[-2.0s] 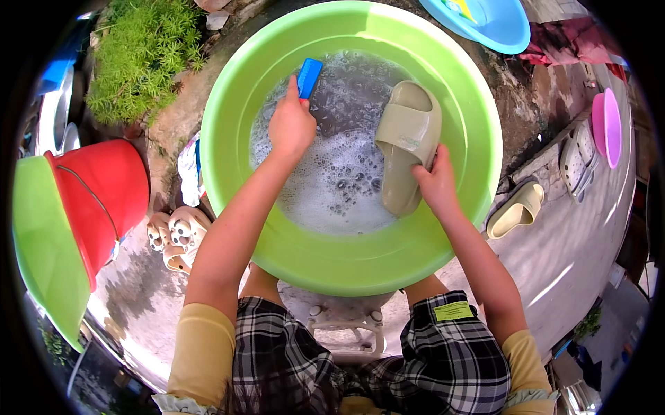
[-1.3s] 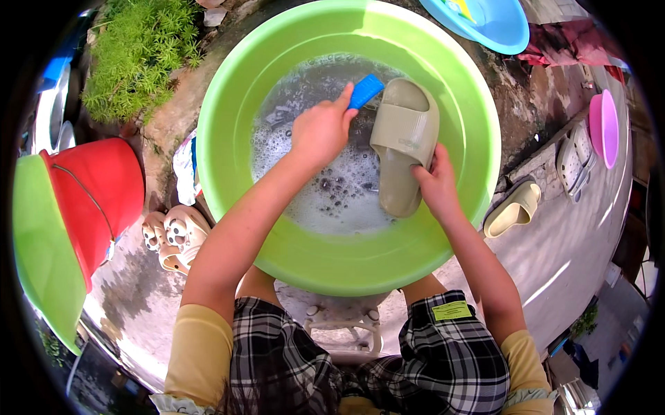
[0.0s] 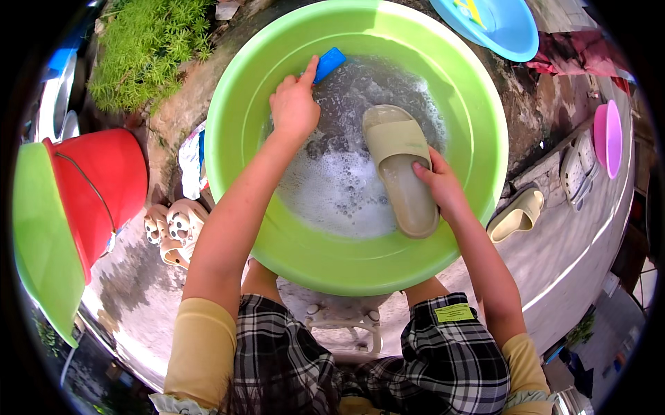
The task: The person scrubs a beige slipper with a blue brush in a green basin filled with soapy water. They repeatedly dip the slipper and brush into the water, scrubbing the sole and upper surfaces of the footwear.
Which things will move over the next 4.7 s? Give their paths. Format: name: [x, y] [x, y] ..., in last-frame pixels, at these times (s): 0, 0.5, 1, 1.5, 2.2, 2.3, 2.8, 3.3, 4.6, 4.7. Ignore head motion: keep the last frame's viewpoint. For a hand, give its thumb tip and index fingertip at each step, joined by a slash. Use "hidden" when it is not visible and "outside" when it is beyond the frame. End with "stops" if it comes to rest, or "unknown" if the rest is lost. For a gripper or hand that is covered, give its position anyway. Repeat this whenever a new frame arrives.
beige slide slipper: [400, 168] [413, 156] [412, 144] [409, 137] [394, 139] [399, 133] [387, 140] [394, 131] [445, 93] [453, 90]
blue scrub brush with red handle: [324, 68] [337, 73] [395, 156] [387, 137] [403, 116] [405, 157] [392, 97] [401, 101] [409, 167] [411, 151]
left hand: [308, 92]/[314, 65] [317, 93]/[332, 64] [382, 170]/[384, 152] [368, 173]/[379, 128] [381, 177]/[382, 142] [381, 193]/[385, 158] [377, 157]/[370, 122] [383, 170]/[379, 135] [374, 198]/[395, 163] [370, 184]/[390, 146]
right hand: [414, 166]/[415, 143] [419, 168]/[421, 145] [424, 161]/[419, 142] [426, 155]/[440, 124] [411, 165]/[430, 121] [412, 163]/[432, 119] [402, 171]/[423, 122] [407, 162]/[430, 119] [459, 126]/[488, 91] [461, 123]/[498, 88]

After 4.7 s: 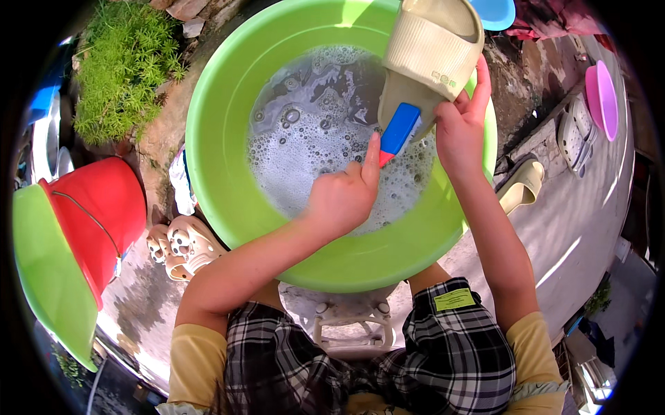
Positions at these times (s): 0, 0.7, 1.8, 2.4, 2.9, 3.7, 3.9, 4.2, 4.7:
beige slide slipper: [428, 68] [455, 67] [413, 136] [414, 128] [413, 130] [399, 127] [389, 123] [392, 128] [397, 120]
blue scrub brush with red handle: [395, 138] [333, 89] [287, 90] [303, 82] [389, 110] [395, 118] [406, 137] [393, 124] [411, 142]
left hand: [358, 178]/[371, 136] [333, 131]/[333, 116] [278, 124]/[270, 90] [297, 110]/[285, 77] [391, 144]/[393, 113] [398, 157]/[381, 116] [397, 163]/[382, 123] [389, 150]/[374, 112] [397, 164]/[385, 122]
right hand: [441, 102]/[476, 59] [466, 97]/[474, 70] [454, 162]/[446, 136] [444, 163]/[442, 139] [439, 165]/[443, 144] [413, 161]/[422, 134] [407, 168]/[416, 140] [404, 169]/[412, 140] [420, 158]/[427, 133]

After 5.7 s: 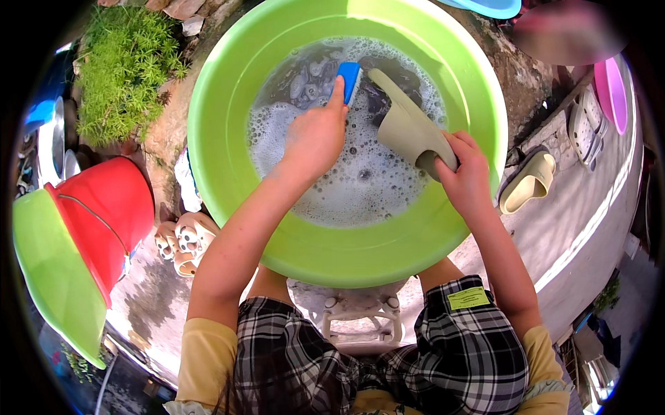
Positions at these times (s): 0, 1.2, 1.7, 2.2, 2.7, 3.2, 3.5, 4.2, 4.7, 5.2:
beige slide slipper: [412, 124] [413, 127] [411, 130] [414, 123] [413, 130] [408, 119] [406, 112] [402, 113] [402, 107] [400, 105]
blue scrub brush with red handle: [344, 88] [410, 124] [359, 85] [417, 129] [371, 89] [424, 142] [423, 140] [305, 79] [413, 107] [408, 122]
left hand: [343, 116]/[344, 79] [394, 135]/[404, 109] [369, 113]/[377, 88] [397, 136]/[408, 107] [378, 115]/[385, 89] [402, 153]/[417, 122] [403, 156]/[422, 124] [311, 92]/[312, 70] [399, 130]/[413, 102] [391, 132]/[399, 106]
right hand: [440, 160]/[438, 132] [443, 165]/[442, 140] [442, 164]/[439, 137] [443, 163]/[443, 138] [442, 161]/[440, 136] [439, 161]/[439, 136] [441, 151]/[444, 129] [435, 141]/[441, 116] [429, 133]/[438, 99] [433, 149]/[437, 117]

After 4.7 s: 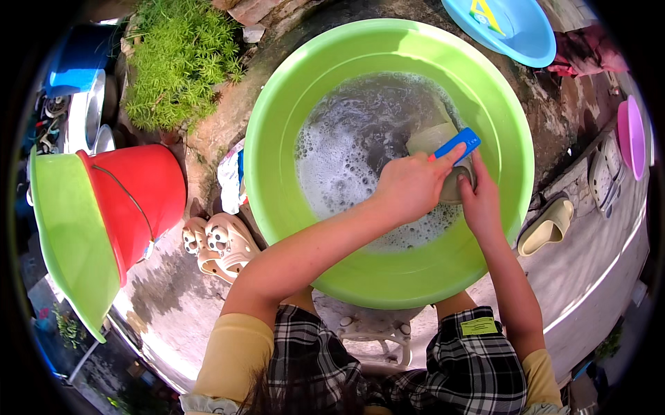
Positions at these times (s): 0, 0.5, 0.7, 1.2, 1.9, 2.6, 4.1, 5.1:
blue scrub brush with red handle: [452, 149] [446, 162] [419, 131] [409, 126] [450, 167] [448, 179] [418, 136] [391, 126]
left hand: [438, 169]/[452, 145] [430, 170]/[440, 146] [414, 156]/[424, 129] [415, 163]/[426, 133] [430, 179]/[446, 154] [428, 190]/[446, 164] [420, 162]/[422, 131] [390, 142]/[388, 121]
right hand: [461, 174]/[473, 143] [463, 188]/[470, 160] [468, 178]/[470, 162] [472, 179]/[459, 179] [472, 182]/[460, 180] [461, 185]/[448, 187] [483, 175]/[475, 173] [466, 187]/[469, 156]

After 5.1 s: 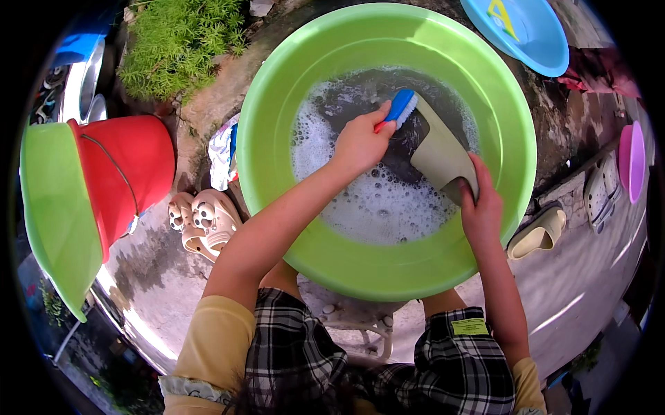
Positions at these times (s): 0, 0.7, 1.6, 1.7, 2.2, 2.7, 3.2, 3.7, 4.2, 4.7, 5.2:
beige slide slipper: [439, 149] [439, 152] [430, 150] [429, 148] [428, 148] [429, 145] [426, 150] [429, 149] [425, 151] [434, 140] [440, 146]
blue scrub brush with red handle: [396, 113] [437, 141] [405, 99] [429, 125] [435, 135] [441, 152] [411, 112] [430, 142] [406, 116] [450, 175] [395, 102]
left hand: [393, 129]/[393, 108] [421, 153]/[424, 124] [407, 126]/[408, 101] [418, 149]/[423, 122] [419, 151]/[424, 122] [427, 165]/[437, 136] [404, 133]/[405, 110] [408, 144]/[415, 124] [410, 149]/[420, 125] [435, 187]/[449, 163] [389, 122]/[391, 96]
right hand: [467, 184]/[474, 153] [459, 194]/[462, 162] [449, 187]/[456, 166] [450, 187]/[458, 167] [450, 189]/[456, 169] [452, 190]/[458, 168] [453, 193]/[456, 168] [455, 193]/[458, 167] [452, 194]/[456, 170] [450, 182]/[455, 174] [463, 174]/[464, 162]

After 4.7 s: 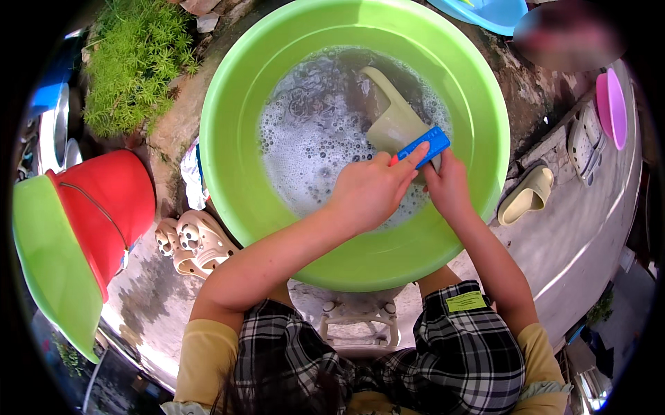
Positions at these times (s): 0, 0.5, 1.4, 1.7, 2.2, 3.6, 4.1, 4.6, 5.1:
beige slide slipper: [397, 119] [404, 123] [416, 122] [410, 120] [415, 119] [410, 115] [410, 118] [411, 112] [414, 120]
blue scrub brush with red handle: [417, 151] [349, 88] [390, 112] [321, 102] [412, 137] [408, 127] [335, 79] [410, 130] [366, 92]
left hand: [403, 167]/[413, 140] [345, 110]/[344, 84] [381, 136]/[389, 109] [321, 105]/[316, 89] [399, 158]/[413, 127] [394, 149]/[404, 118] [333, 95]/[334, 71] [390, 142]/[398, 113] [368, 116]/[369, 90]
right hand: [420, 158]/[425, 149] [432, 148]/[432, 136] [445, 144]/[439, 134] [440, 144]/[443, 122] [445, 144]/[441, 132] [446, 148]/[432, 149] stops

